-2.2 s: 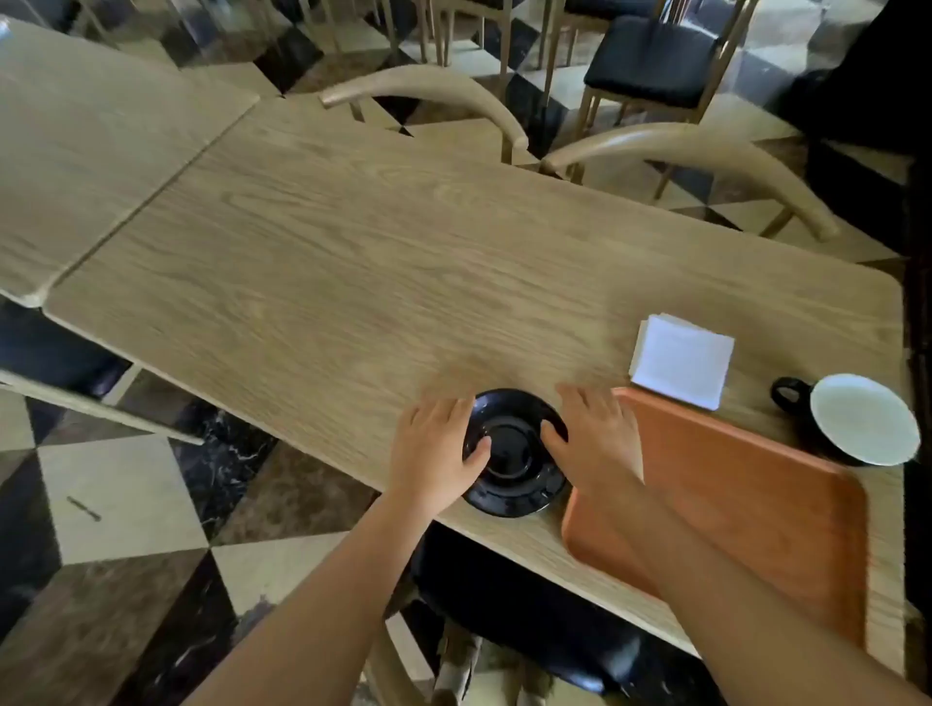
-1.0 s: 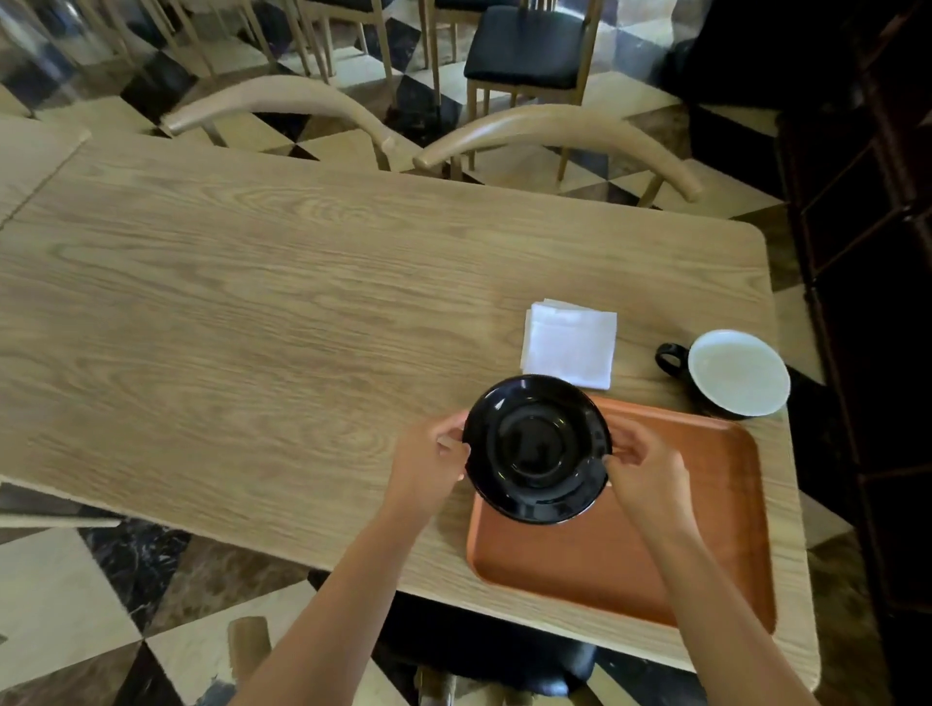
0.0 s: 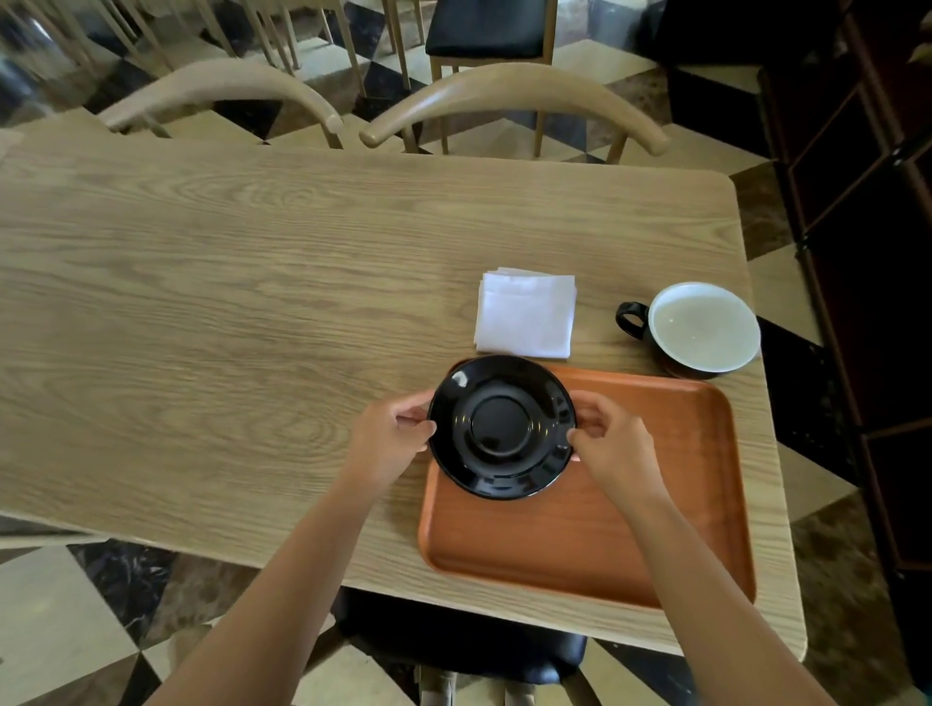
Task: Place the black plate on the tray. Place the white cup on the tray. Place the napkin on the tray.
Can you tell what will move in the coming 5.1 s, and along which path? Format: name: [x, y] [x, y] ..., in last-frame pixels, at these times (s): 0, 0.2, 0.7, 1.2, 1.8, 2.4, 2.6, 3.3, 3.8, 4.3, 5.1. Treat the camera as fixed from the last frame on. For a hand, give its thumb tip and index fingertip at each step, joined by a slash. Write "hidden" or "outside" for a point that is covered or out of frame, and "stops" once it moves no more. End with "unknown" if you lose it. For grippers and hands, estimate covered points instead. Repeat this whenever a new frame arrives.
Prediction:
white cup with black exterior: [699, 330] [699, 330] [699, 330] [695, 331] [697, 389] [690, 402] stops
folded white napkin: [526, 314] [526, 314] [526, 314] [526, 314] [526, 314] [526, 314] [526, 314] [526, 314] [526, 311] [536, 284] [677, 513]
left hand: [429, 424]/[440, 389] [434, 420]/[441, 390] [613, 380]/[627, 320] [658, 372]/[663, 319] [671, 428]/[657, 384] [667, 443]/[650, 402] [667, 446]/[652, 401] [512, 332]/[521, 294] [492, 311]/[490, 313] [512, 278]/[517, 277] [613, 542]/[620, 511]
right hand: [574, 435]/[556, 399] [567, 427]/[555, 399] [716, 392]/[739, 341] [702, 403]/[710, 367] [713, 452]/[724, 418] [710, 471]/[717, 430] [710, 477]/[718, 432] [544, 332]/[542, 285] [543, 338]/[540, 298] [564, 287]/[562, 269] [736, 536]/[730, 488]

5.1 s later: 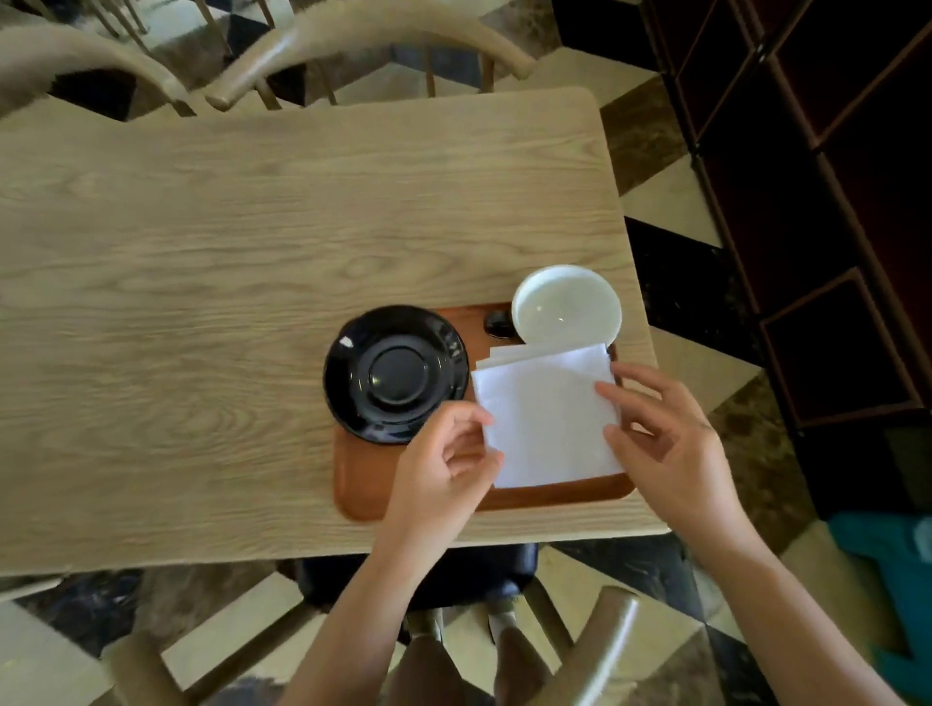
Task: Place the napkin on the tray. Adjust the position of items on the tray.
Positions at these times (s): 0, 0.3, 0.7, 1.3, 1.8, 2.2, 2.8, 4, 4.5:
black plate: [396, 374] [396, 374] [396, 374] [396, 374] [396, 374] [399, 381] [401, 403] stops
white cup with black exterior: [565, 310] [565, 310] [565, 310] [565, 310] [565, 310] [565, 310] [565, 310] [561, 319] [540, 331]
folded white napkin: [549, 416] [561, 442] stops
left hand: [499, 456]/[497, 426] [525, 476]/[529, 437] [527, 483]/[527, 448] [531, 486]/[534, 439] [378, 460]/[373, 422] [377, 475]/[371, 437] [372, 501]/[371, 459] [536, 372]/[520, 342] [516, 383]/[499, 356]
right hand: [604, 425]/[591, 383] [611, 462]/[594, 424] [620, 460]/[609, 435] [588, 466]/[587, 433] [456, 425]/[449, 401] [461, 433]/[453, 410] [457, 462]/[454, 436] [586, 379]/[604, 325] [565, 391]/[582, 342]

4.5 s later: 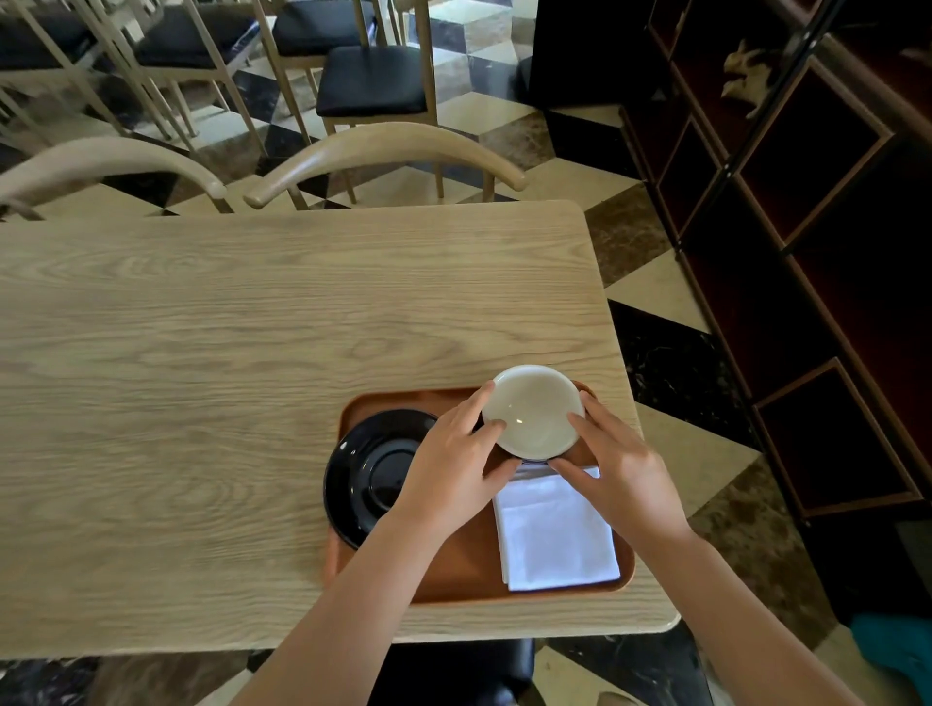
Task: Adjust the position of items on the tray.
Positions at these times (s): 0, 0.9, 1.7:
folded white napkin: [556, 528] [544, 522] [530, 527]
left hand: [509, 464]/[493, 437] [537, 578]/[547, 529] [519, 569]/[529, 516]
right hand: [557, 474]/[572, 426] [570, 580]/[567, 526] [549, 572]/[544, 515]

